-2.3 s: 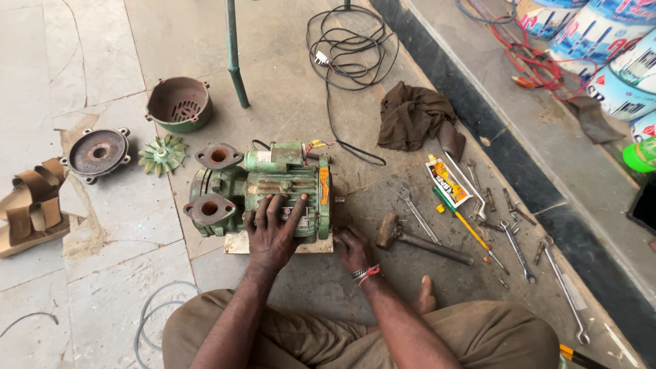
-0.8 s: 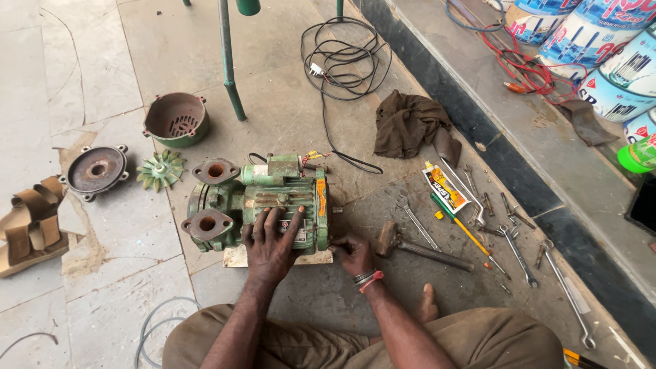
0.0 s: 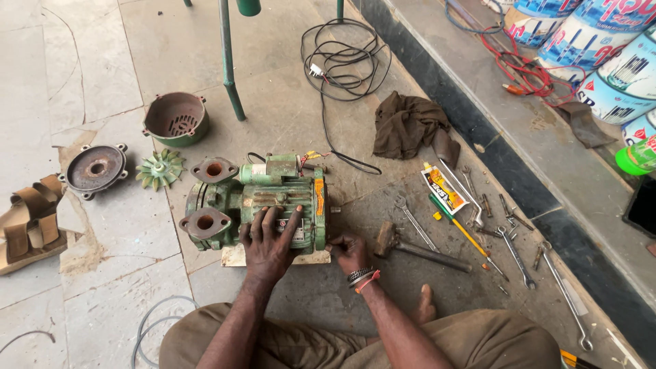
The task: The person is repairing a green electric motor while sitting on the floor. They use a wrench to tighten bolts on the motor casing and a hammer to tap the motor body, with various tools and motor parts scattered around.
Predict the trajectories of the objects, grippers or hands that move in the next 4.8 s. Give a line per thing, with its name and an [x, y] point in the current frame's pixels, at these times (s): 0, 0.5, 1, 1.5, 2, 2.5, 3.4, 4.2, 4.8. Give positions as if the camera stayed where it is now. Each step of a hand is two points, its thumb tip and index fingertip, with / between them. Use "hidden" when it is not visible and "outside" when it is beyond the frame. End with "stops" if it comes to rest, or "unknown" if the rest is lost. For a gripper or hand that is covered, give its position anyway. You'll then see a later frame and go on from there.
small open-ended steel wrench: [336, 245] [342, 253] [337, 249] [336, 257] [333, 257] [351, 249] [339, 247] [338, 253] [337, 257]
left hand: [300, 245]/[298, 210] [298, 247]/[300, 209] [299, 244]/[300, 210] [299, 248]/[301, 210] [289, 235]/[300, 209] [283, 235]/[299, 208] [299, 246]/[296, 210] stops
right hand: [322, 243]/[326, 240] [328, 246]/[332, 242] [324, 240]/[325, 239] [331, 244]/[334, 246] [329, 245]/[329, 243] [346, 250]/[342, 256] [333, 246]/[334, 241] [325, 251]/[329, 249] [329, 254]/[333, 251]

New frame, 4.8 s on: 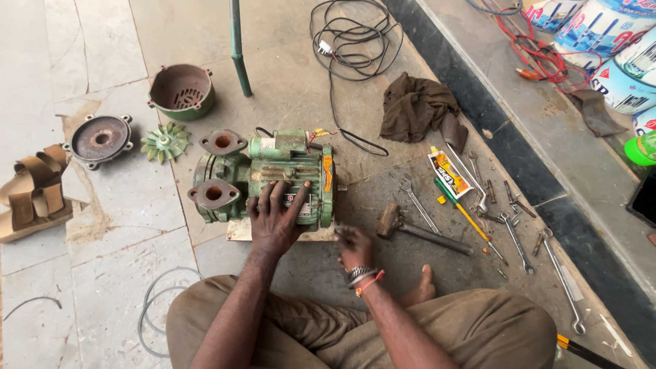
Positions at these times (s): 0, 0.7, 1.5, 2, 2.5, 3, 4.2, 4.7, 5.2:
small open-ended steel wrench: [342, 236] [341, 232] [341, 227] [347, 229] [344, 231] [344, 220] stops
right hand: [334, 233]/[339, 230] [342, 228]/[335, 217] [331, 217]/[332, 216] [340, 219]/[345, 228] [337, 225]/[335, 220] [335, 219]/[335, 214] [339, 218]/[335, 214] [342, 219]/[333, 214] [335, 218]/[332, 214]

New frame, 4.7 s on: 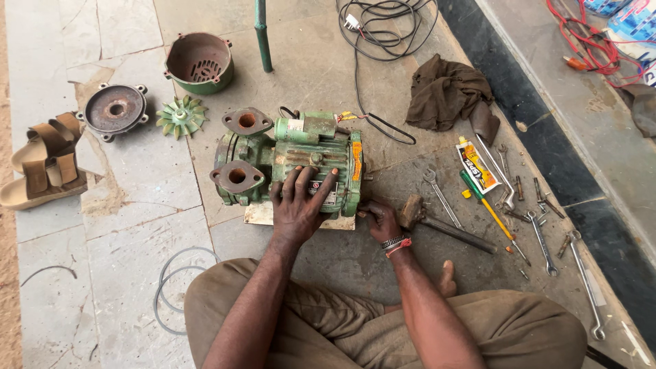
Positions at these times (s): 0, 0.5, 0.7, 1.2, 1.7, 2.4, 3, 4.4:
small open-ended steel wrench: [365, 214] [364, 213] [365, 212] [373, 211] [373, 208] [357, 220] [368, 224] [372, 99]
left hand: [330, 212]/[334, 176] [330, 212]/[335, 176] [325, 208]/[332, 175] [327, 208]/[329, 173] [326, 210]/[328, 173] [326, 210]/[333, 172] [316, 200]/[334, 169] [330, 122]/[329, 105]
right hand: [364, 208]/[356, 202] [357, 207]/[354, 202] [357, 209]/[353, 203] [364, 209]/[352, 202] [365, 207]/[354, 199] [356, 209]/[355, 211] [372, 226]/[371, 216] [376, 89]/[373, 92]

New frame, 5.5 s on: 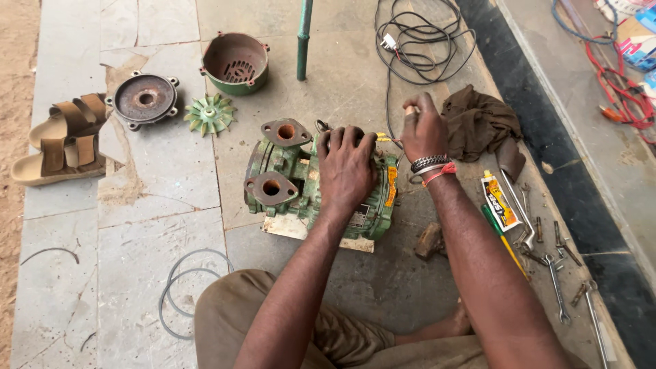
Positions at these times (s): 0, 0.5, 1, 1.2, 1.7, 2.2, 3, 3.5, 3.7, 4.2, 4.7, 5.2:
small open-ended steel wrench: [405, 144] [403, 145] [458, 217] [459, 229] [465, 239] stops
rusty metal-handled hammer: [432, 243] [432, 243] [432, 243] [432, 243] [446, 252] [415, 280] [404, 271] [403, 269] [400, 271] [398, 269] [408, 228] [407, 218]
left hand: [367, 156]/[371, 140] [369, 153]/[371, 140] [366, 160]/[375, 137] [370, 183]/[374, 160] [378, 222]/[385, 181] [347, 227]/[384, 182] [354, 234]/[384, 179] [356, 240]/[386, 178] [357, 242]/[388, 179] [367, 235]/[382, 174] [385, 230]/[377, 174] [385, 226]/[376, 171]
right hand: [409, 108]/[406, 105] [406, 102]/[398, 106] [473, 194]/[471, 198] [463, 231]/[464, 221] [434, 238]/[443, 223] [416, 233]/[408, 237] [403, 230]/[398, 233] [405, 227]/[400, 232] [406, 229]/[399, 230] [399, 228]/[392, 234] [405, 208]/[394, 207] [398, 201]/[393, 197]

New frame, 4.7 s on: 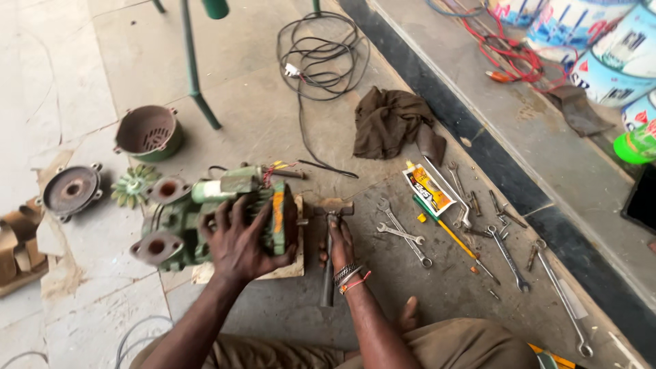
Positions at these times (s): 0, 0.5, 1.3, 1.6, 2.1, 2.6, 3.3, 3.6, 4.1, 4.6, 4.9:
small open-ended steel wrench: [401, 234] [401, 234] [401, 234] [401, 234] [401, 234] [401, 234] [401, 234] [401, 234] [396, 226] [391, 219] [316, 242]
rusty metal-handled hammer: [332, 242] [328, 232] [319, 233] [319, 232] [326, 245] [331, 279] [328, 276] [335, 271] [348, 224] stops
left hand: [294, 253]/[269, 203] [293, 249]/[269, 200] [289, 253]/[268, 198] [290, 257]/[268, 196] [274, 267]/[280, 204] [278, 271]/[281, 204] [277, 268]/[280, 202] [273, 262]/[272, 199] [273, 262]/[262, 195] [271, 267]/[269, 196] [284, 266]/[276, 196]
right hand: [335, 221]/[329, 222] [328, 216]/[324, 213] [324, 213]/[315, 215] [321, 209]/[313, 210] [334, 221]/[326, 223] [338, 257]/[334, 256] [333, 255]/[334, 254] [331, 253]/[336, 252] [354, 212]/[363, 201] [403, 219]/[403, 213] [335, 246]/[332, 235]

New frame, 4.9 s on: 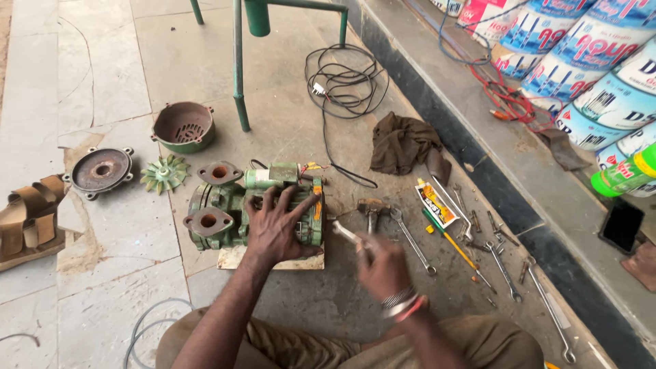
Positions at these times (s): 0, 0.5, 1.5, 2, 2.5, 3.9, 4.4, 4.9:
small open-ended steel wrench: [351, 237] [369, 248] [371, 237] [338, 253] [327, 256] [349, 239] [345, 217] [332, 249]
left hand: [317, 258]/[319, 192] [325, 237]/[322, 234] [340, 225]/[330, 223] [309, 257]/[324, 208] [309, 259]/[328, 210] [309, 261]/[326, 203] stops
right hand: [364, 244]/[363, 234] [373, 252]/[373, 243] [368, 220]/[366, 221] [338, 261]/[340, 257] [329, 268]/[331, 262] [350, 234]/[346, 237] [340, 213]/[338, 217] [330, 246]/[331, 244]

